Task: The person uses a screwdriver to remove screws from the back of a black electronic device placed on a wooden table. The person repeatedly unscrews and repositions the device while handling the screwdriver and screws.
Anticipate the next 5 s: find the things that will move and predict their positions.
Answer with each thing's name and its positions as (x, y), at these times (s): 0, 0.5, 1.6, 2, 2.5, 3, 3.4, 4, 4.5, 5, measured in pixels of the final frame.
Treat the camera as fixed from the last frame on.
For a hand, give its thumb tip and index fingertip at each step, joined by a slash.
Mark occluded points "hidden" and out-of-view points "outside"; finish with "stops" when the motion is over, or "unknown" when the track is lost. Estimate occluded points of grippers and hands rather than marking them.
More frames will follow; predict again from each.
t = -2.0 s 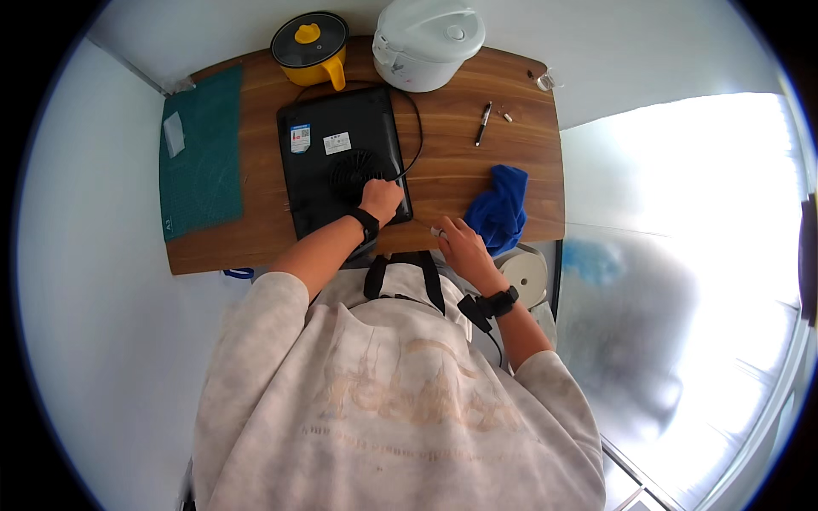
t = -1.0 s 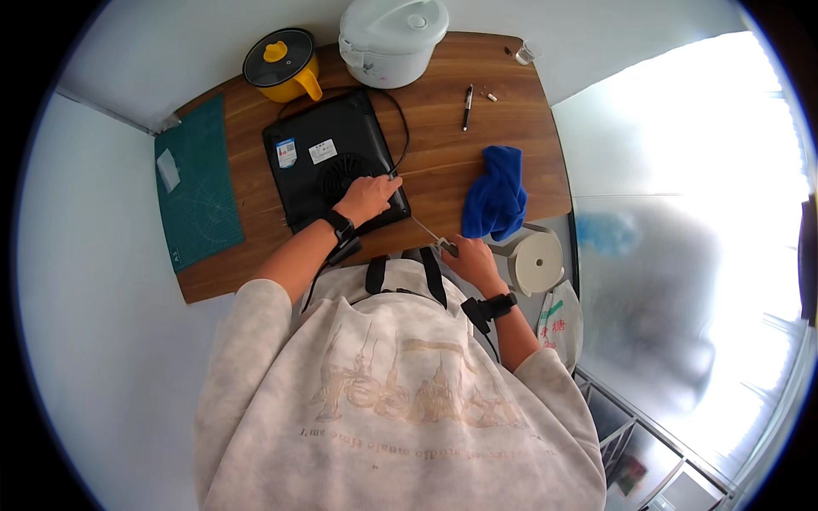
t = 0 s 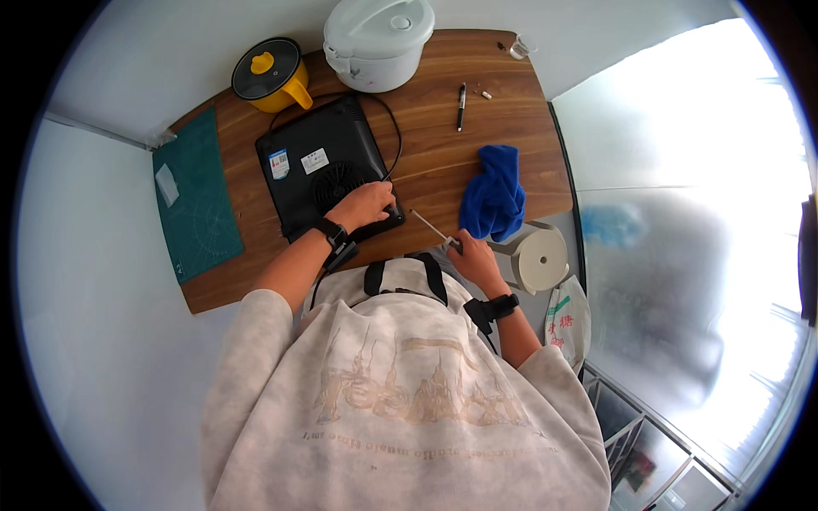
screwdriver: (444, 236) (443, 238) (426, 226) (424, 224) (427, 224) (427, 223) (426, 223) (427, 224) (430, 224) (440, 220)
left hand: (385, 216)/(390, 207) (386, 218)/(392, 209) (387, 219)/(391, 211) (387, 221)/(391, 213) (387, 220)/(391, 213) (394, 222)/(397, 216) (400, 225)/(400, 224) (405, 224)/(405, 222) (409, 218)/(408, 215) (259, 228)/(254, 225)
right hand: (450, 249)/(457, 239) (449, 249)/(455, 241) (408, 220)/(407, 234) (406, 220)/(408, 234) (405, 220)/(405, 229) (410, 212)/(410, 225) (416, 204)/(409, 225) (416, 209)/(415, 226) (419, 213)/(411, 227) (429, 219)/(417, 227)

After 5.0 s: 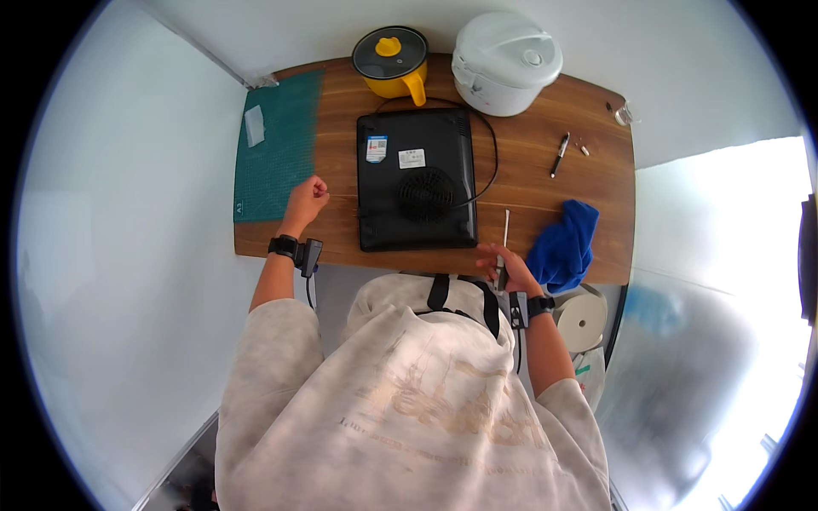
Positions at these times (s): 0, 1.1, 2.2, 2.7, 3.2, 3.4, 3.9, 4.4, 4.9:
black induction cooker: (417, 178) (417, 178) (425, 183) (424, 182) (425, 175) (429, 173) (436, 168) stops
screwdriver: (504, 250) (523, 263) (517, 245) (522, 224) (519, 211) (520, 225) (512, 270) (508, 267) (503, 264)
left hand: (329, 195)/(326, 190) (319, 195)/(315, 193) (387, 253)/(383, 256) (406, 270)/(401, 273) (427, 264)/(423, 269) (440, 259)/(436, 266) (463, 238)/(458, 253) (455, 238)/(450, 254) (457, 238)/(449, 251)
right hand: (494, 245)/(480, 249) (512, 260)/(503, 262) (505, 243)/(505, 235) (502, 225)/(511, 214) (506, 217)/(512, 213) (517, 241)/(520, 233) (521, 278)/(524, 268) (515, 274)/(517, 268) (512, 270)/(512, 263)

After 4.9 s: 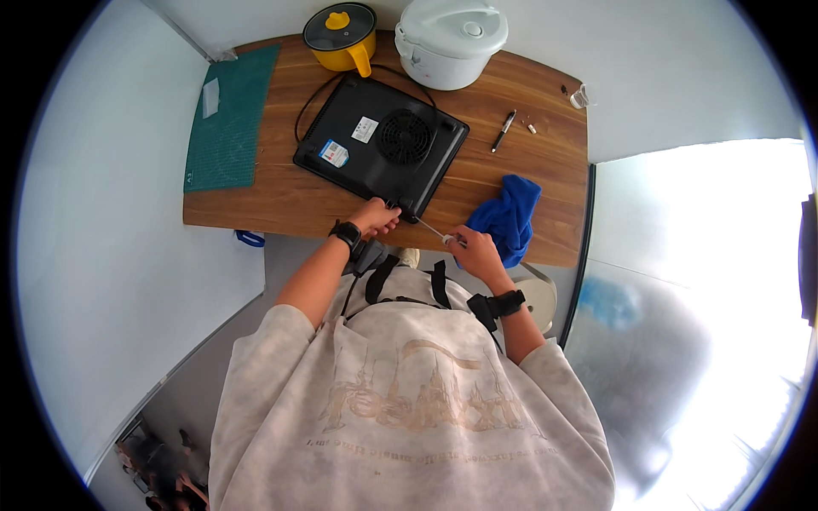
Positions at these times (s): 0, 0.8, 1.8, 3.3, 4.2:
screwdriver: (442, 235) (440, 225) (455, 235) (448, 207) (462, 205)
left hand: (401, 211)/(394, 223) (397, 213)/(395, 226) (403, 189)/(394, 215) (397, 191)/(387, 212) (396, 191)/(387, 212)
right hand: (450, 241)/(451, 235) (437, 222)/(444, 214) (457, 238)/(463, 231) (452, 204)/(454, 203) (471, 206)/(470, 199)

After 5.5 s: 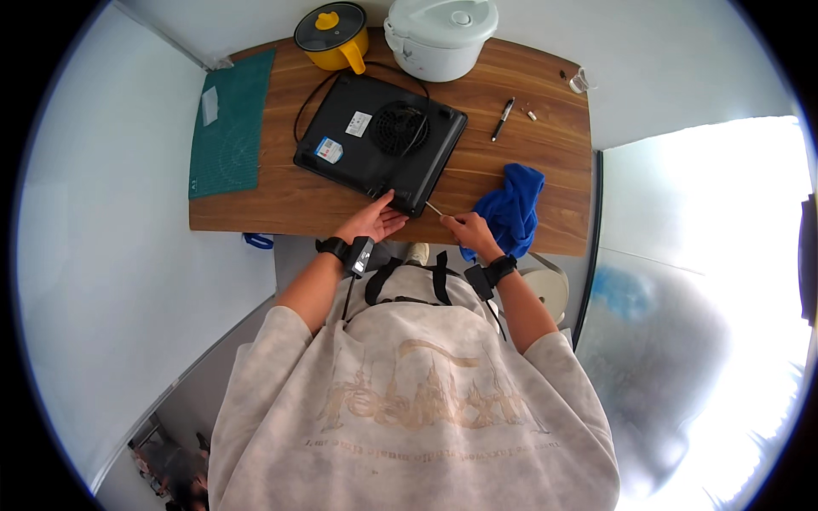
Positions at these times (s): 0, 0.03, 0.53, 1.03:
screwdriver: (442, 215) (443, 215) (462, 217) (418, 222)
right hand: (442, 218)/(454, 234) (442, 218)/(454, 235) (464, 226)/(469, 241) (423, 227)/(424, 216)

